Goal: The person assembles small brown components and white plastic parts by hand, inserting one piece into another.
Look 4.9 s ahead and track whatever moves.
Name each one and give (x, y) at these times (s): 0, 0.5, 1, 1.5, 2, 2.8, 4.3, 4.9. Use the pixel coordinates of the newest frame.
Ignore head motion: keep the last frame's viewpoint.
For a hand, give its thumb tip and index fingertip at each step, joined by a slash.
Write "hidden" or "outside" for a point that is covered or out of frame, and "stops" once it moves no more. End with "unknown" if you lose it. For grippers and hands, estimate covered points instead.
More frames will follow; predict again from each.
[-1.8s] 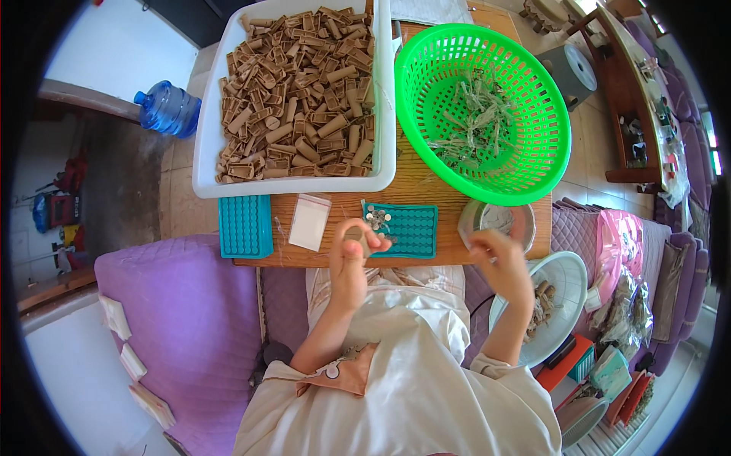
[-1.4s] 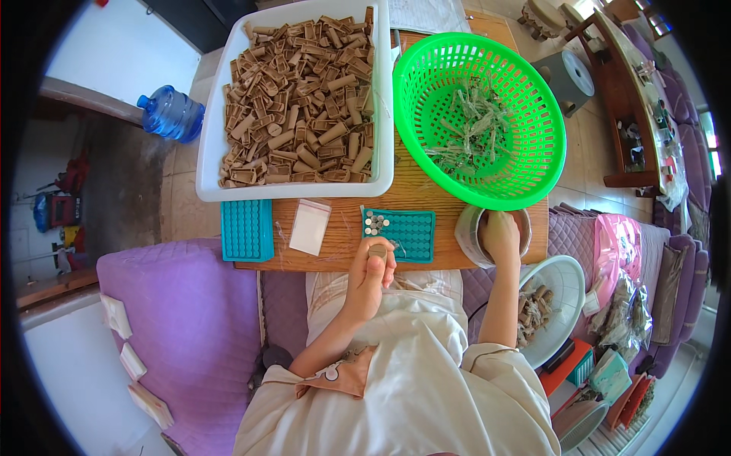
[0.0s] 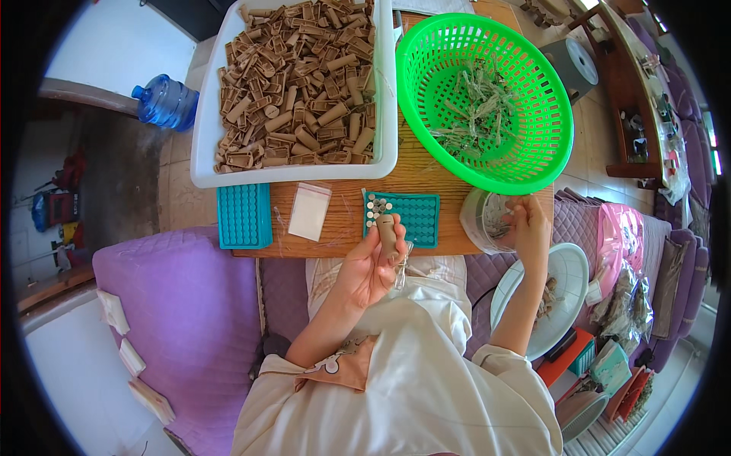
brown cork-shaped light: (387, 235) (408, 255) (408, 257) (402, 252) (394, 250) (527, 289) hidden hidden
small circuit board with wire bundle: hidden hidden hidden hidden hidden hidden (580, 147) (527, 181)
left hand: (370, 224)/(396, 217) (391, 247)/(410, 231) (395, 245)/(414, 229) (394, 237)/(404, 236) (385, 233)/(399, 232) (356, 219)/(360, 212) (322, 115)/(329, 102) (329, 116)/(334, 104)
right hand: (519, 204)/(517, 204) (452, 241)/(454, 237) (416, 244)/(420, 243) (410, 239)/(413, 240) (406, 234)/(408, 236) (535, 283)/(535, 278) (578, 157)/(577, 127) (538, 181)/(525, 173)

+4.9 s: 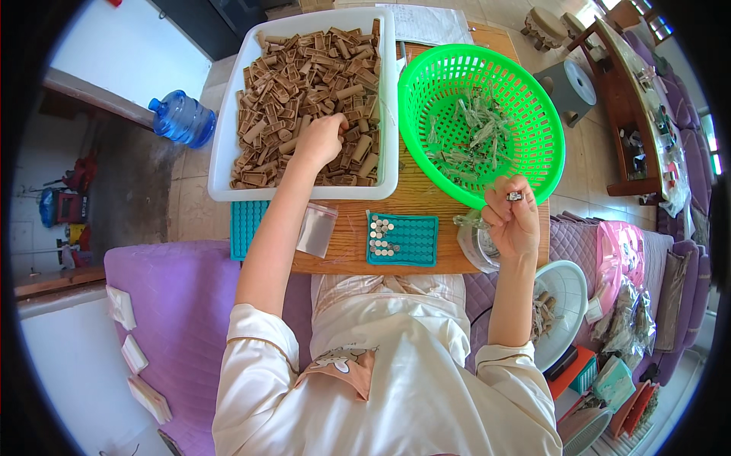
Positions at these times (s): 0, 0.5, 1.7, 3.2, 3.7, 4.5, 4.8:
small circuit board with wire bundle: (514, 197) (490, 199) (425, 256) (418, 248) (401, 250) (383, 241) (377, 235)
brown plastic half shell: hidden hidden (403, 260) (378, 231) stops
left hand: (337, 141)/(342, 130) (345, 141)/(351, 138) (434, 272)/(422, 257) (385, 251)/(369, 231) (372, 237)/(390, 218) (390, 249)/(386, 203) (368, 238)/(378, 201)
right hand: (525, 197)/(513, 190) (495, 198)/(491, 193) (430, 262)/(437, 258) (415, 257)/(426, 246) (405, 258)/(411, 252) (395, 255)/(395, 244) (394, 252)/(396, 240)

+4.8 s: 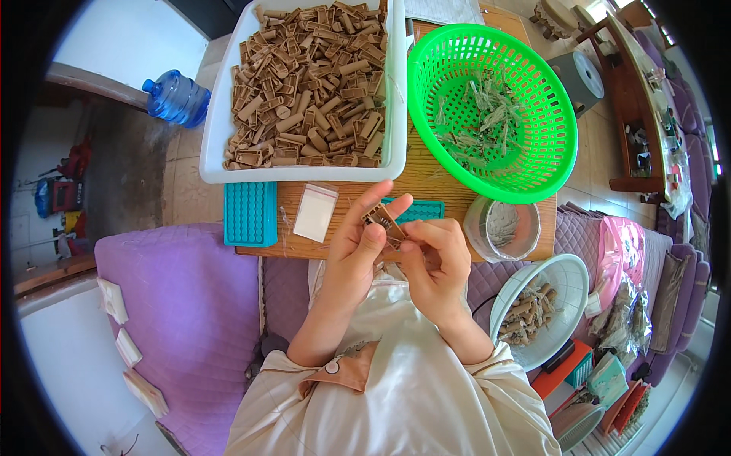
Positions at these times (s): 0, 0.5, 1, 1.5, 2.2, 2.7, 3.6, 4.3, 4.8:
small circuit board with wire bundle: (383, 222) (375, 218) (367, 217) (386, 233) (356, 239) (367, 243) (357, 242) (372, 240) (355, 242)
brown plastic half shell: (385, 225) (377, 220) (368, 219) (382, 231) (357, 241) (367, 246) (357, 245) (372, 243) (356, 245)
silver button battery: hidden hidden hidden hidden hidden (378, 235) (356, 234) hidden hidden
left hand: (373, 227)/(384, 185) (367, 222)/(378, 193) (346, 216)/(364, 191) (391, 240)/(393, 216) (356, 235)/(358, 215) (368, 245)/(372, 223) (358, 240)/(367, 224) (381, 248)/(384, 229) (355, 236)/(365, 228)
right hand: (401, 242)/(403, 229) (406, 237)/(416, 220) (397, 238)/(403, 211) (392, 235)/(395, 206) (401, 213)/(399, 201) (386, 236)/(388, 230) (406, 231)/(405, 223) (387, 245)/(386, 241) (402, 231)/(405, 217)

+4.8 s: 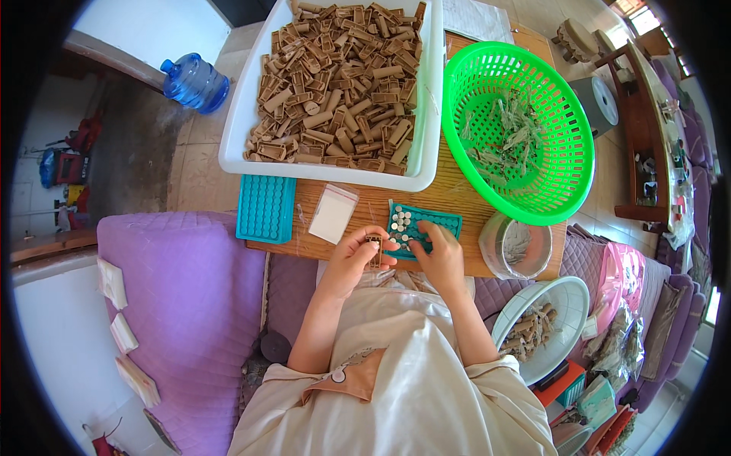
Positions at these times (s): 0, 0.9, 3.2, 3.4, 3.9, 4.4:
small circuit board with wire bundle: (373, 247) (396, 254) (383, 239) (391, 230) (394, 240) hidden
brown plastic half shell: (373, 251) (396, 256) (383, 242) (392, 233) (389, 237) (401, 232)
brown plastic half shell cover: hidden hidden (466, 142) (457, 198) (404, 235) (414, 237)
left hand: (374, 242)/(385, 234) (400, 257)/(408, 243) (373, 235)/(386, 216) (379, 229)/(388, 203) (395, 251)/(394, 218) (406, 249)/(405, 216)
right hand: (418, 241)/(423, 227) (407, 258)/(408, 252) (456, 156)/(468, 127) (450, 211)/(456, 183) (407, 253)/(412, 229) (411, 253)/(420, 232)

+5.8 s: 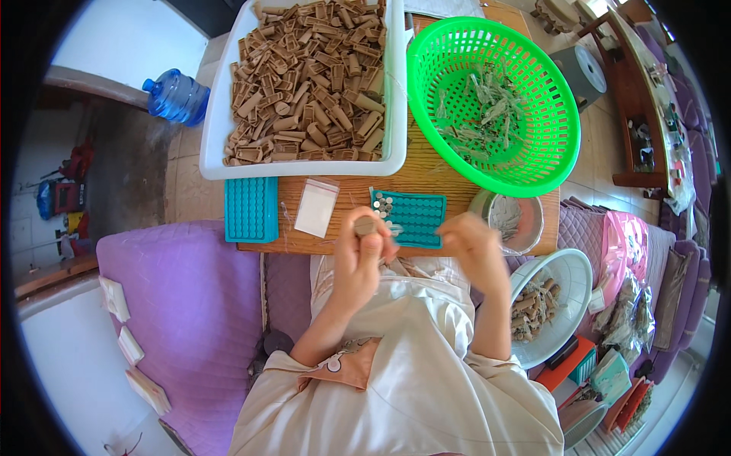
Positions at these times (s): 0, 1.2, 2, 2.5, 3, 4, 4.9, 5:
brown plastic half shell: (362, 227) (389, 248) (398, 264) (393, 260) (404, 253) (414, 270) hidden hidden
brown plastic half shell cover: (368, 227) (396, 248) (405, 265) (399, 261) (411, 253) (418, 271) hidden hidden
left hand: (382, 236)/(380, 220) (391, 259)/(401, 231) (390, 253)/(414, 247) (390, 249)/(410, 246) (413, 263)/(417, 241) (426, 282)/(392, 273) (443, 261)/(430, 259) (437, 250)/(430, 252)
right hand: (448, 238)/(449, 233) (494, 235)/(496, 229) (421, 266)/(426, 260) (413, 258)/(416, 254) (419, 271)/(427, 244) (430, 270)/(417, 252) (544, 295)/(544, 285) (551, 293)/(552, 285)

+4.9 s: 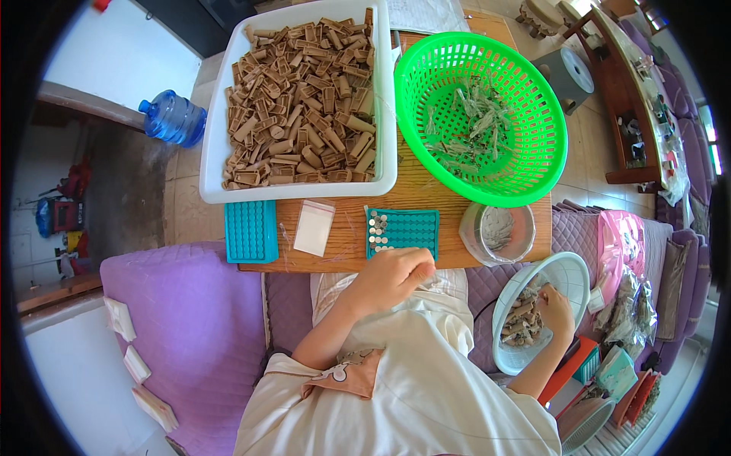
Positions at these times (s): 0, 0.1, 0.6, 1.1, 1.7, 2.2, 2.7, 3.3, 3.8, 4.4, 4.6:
small circuit board with wire bundle: hidden hidden hidden (484, 105) (447, 212) (416, 234) (402, 250) (399, 248) (382, 245) (387, 250) (392, 249)
brown plastic half shell: hidden hidden hidden hidden (316, 111) (376, 200) (377, 234) (383, 235) (371, 243) (375, 245) (383, 246)
left hand: (437, 272)/(425, 272) (432, 262)/(425, 265) (328, 208)/(339, 212) (312, 165)/(315, 160) (315, 132)/(312, 119) (375, 205)/(385, 186) (384, 242)/(393, 231) (366, 234)/(394, 223) (374, 259)/(385, 228) (390, 264)/(385, 233) (395, 265)/(391, 235)
right hand: (541, 299)/(540, 289) (547, 296)/(548, 288) (457, 144)/(445, 138) (482, 114)/(479, 103) (441, 219)/(452, 202) (415, 242)/(422, 224) (417, 257)/(415, 240) (412, 255)/(409, 237) (395, 252)/(399, 247) (393, 258)/(401, 254) (398, 255)/(405, 252)

